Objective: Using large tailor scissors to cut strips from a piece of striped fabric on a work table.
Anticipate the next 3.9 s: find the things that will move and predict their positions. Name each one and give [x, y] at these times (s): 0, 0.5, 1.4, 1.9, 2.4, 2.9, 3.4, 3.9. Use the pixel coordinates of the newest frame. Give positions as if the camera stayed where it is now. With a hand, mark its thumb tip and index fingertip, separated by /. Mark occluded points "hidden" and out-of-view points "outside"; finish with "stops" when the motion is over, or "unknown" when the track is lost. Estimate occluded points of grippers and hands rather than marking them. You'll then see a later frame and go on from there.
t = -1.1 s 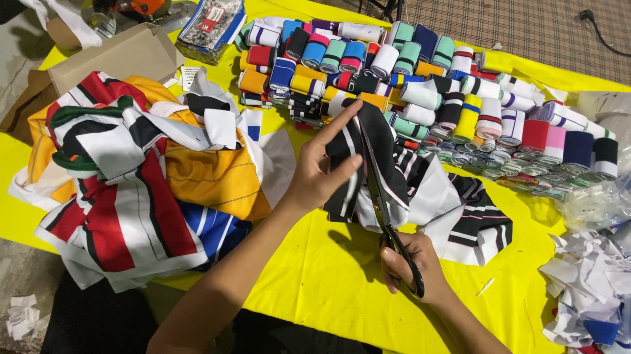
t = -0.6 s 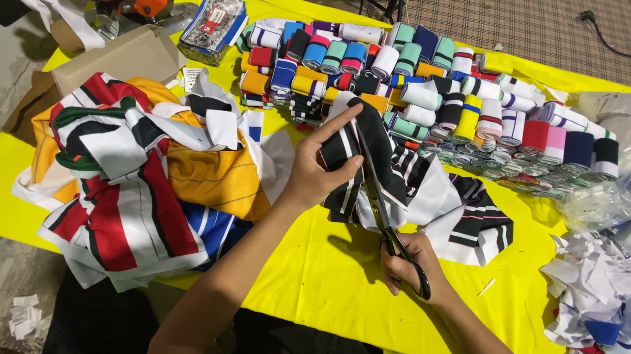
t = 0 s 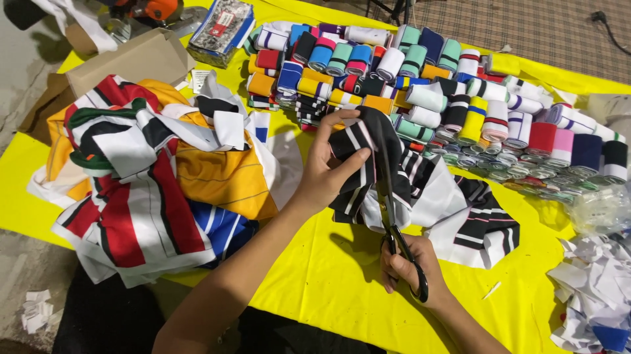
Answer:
left hand: [366, 152]/[358, 117] [369, 154]/[369, 121] [370, 164]/[367, 110] [374, 169]/[371, 109] stops

